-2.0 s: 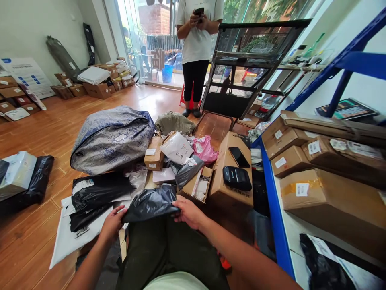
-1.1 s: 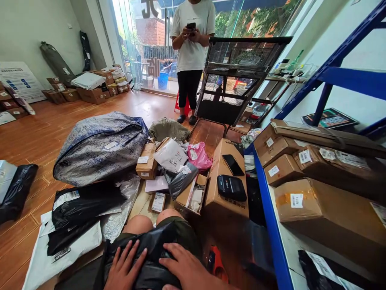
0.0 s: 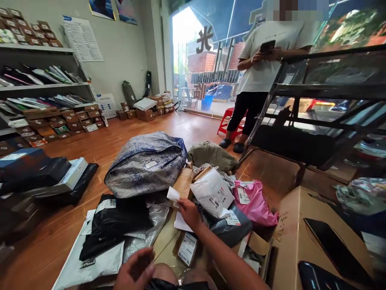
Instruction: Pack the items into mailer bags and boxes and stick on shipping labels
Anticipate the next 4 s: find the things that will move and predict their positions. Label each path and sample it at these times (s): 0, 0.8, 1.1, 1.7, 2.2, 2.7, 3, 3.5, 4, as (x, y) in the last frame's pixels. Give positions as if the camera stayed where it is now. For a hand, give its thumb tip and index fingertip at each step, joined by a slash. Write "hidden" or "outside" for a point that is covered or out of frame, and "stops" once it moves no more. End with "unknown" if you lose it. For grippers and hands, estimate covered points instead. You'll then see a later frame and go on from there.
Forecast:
white shipping label with blue logo: (173, 194) outside outside outside outside outside outside outside outside
left hand: (152, 266)/(155, 249) outside outside outside outside outside outside outside outside
right hand: (178, 205)/(175, 204) outside outside outside outside outside outside outside outside

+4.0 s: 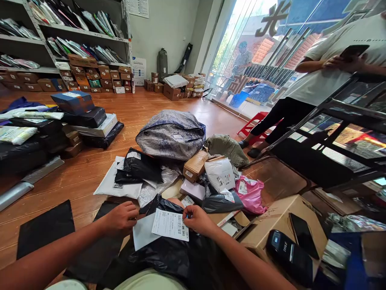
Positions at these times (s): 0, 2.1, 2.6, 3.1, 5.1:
black plastic mailer bag: (166, 250) (165, 234) (155, 194) stops
white shipping label with blue logo: (171, 225) (164, 231) (134, 165) hidden hidden
white label backing paper: (145, 232) (134, 214) (136, 205) (138, 198) (234, 225)

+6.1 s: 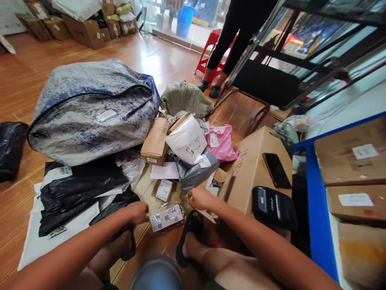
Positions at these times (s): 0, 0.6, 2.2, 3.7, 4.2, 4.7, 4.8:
small brown cardboard box: (163, 190) (166, 190) (128, 212) (134, 196) (153, 193) (157, 190) (157, 190)
old white barcode label: (163, 190) (166, 187) (162, 192) hidden (202, 202) stops

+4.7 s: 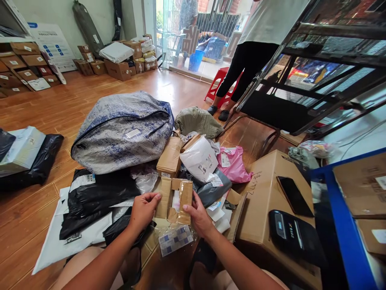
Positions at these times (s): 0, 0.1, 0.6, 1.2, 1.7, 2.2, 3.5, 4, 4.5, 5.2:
small brown cardboard box: (174, 201) (175, 200) (191, 191) (188, 191) (182, 194) (180, 194) hidden (118, 259) (143, 248) outside
blue and orange tape dispenser: hidden hidden hidden hidden hidden hidden outside outside (241, 280) outside
left hand: (163, 194)/(162, 196) (161, 191)/(160, 195) (167, 194)/(157, 202) (171, 203)/(168, 182) (167, 201)/(173, 188) (172, 201)/(167, 182) unknown
right hand: (184, 205)/(188, 188) (186, 204)/(189, 188) (196, 191)/(191, 188) (190, 199)/(194, 186) (182, 205)/(189, 189) (192, 186)/(191, 183) (323, 264)/(311, 257) unknown

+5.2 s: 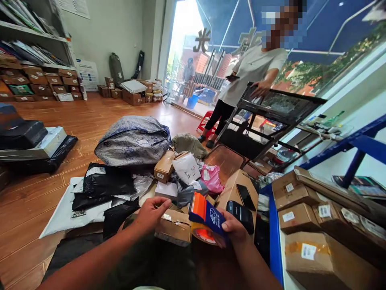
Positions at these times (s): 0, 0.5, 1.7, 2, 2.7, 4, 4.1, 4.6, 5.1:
small brown cardboard box: (174, 227) (172, 234) (172, 234) (172, 234) (181, 233) (164, 196) (162, 197) (157, 185) (165, 198)
blue and orange tape dispenser: (208, 220) (187, 205) (187, 213) (203, 219) (221, 246) (184, 223) (183, 223) (191, 229) (199, 236)
left hand: (171, 201)/(173, 203) (175, 205)/(171, 192) (159, 212)/(154, 212) (145, 208)/(141, 208) (162, 221)/(163, 217) (154, 189)/(162, 188) (154, 188)/(162, 187) (143, 178)/(153, 174) unknown
right hand: (223, 226)/(208, 225) (190, 207)/(186, 212) (190, 218)/(185, 224) (208, 224)/(200, 225) (226, 245)/(223, 244) (200, 212)/(196, 225) (199, 211)/(195, 224) unknown

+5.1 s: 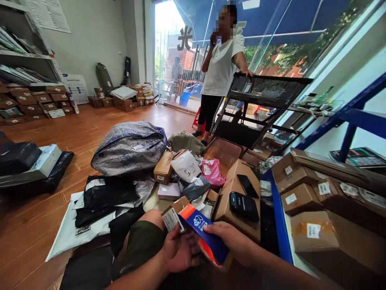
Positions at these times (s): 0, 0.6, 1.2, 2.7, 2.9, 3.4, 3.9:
small brown cardboard box: (162, 203) (174, 221) (174, 214) (164, 213) (162, 212) (155, 214) (150, 213)
blue and orange tape dispenser: (203, 235) (196, 229) (200, 237) (191, 215) (184, 216) (188, 214) hidden
right hand: (202, 222)/(205, 235) (202, 230)/(199, 237) (203, 239)/(202, 244) (195, 209)/(192, 216) (190, 217)/(185, 220) (195, 214)/(195, 217) (175, 214)/(179, 211)

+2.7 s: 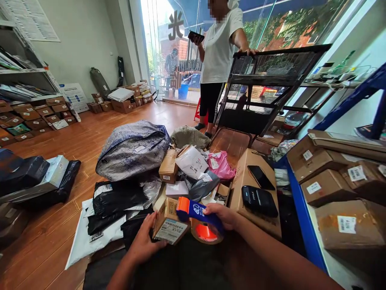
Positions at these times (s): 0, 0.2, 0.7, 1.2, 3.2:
small brown cardboard box: (171, 221) (167, 222) (160, 224) (153, 224) (169, 226)
blue and orange tape dispenser: (201, 219) (193, 222) (198, 219) hidden hidden
left hand: (164, 244)/(156, 210) (170, 251)/(164, 197) (153, 242)/(161, 212) (148, 242)/(149, 214) (160, 225)/(172, 226)
right hand: (204, 213)/(202, 220) (199, 224)/(195, 225) (205, 220)/(205, 221) (183, 220)/(187, 216) (226, 228)/(226, 221)

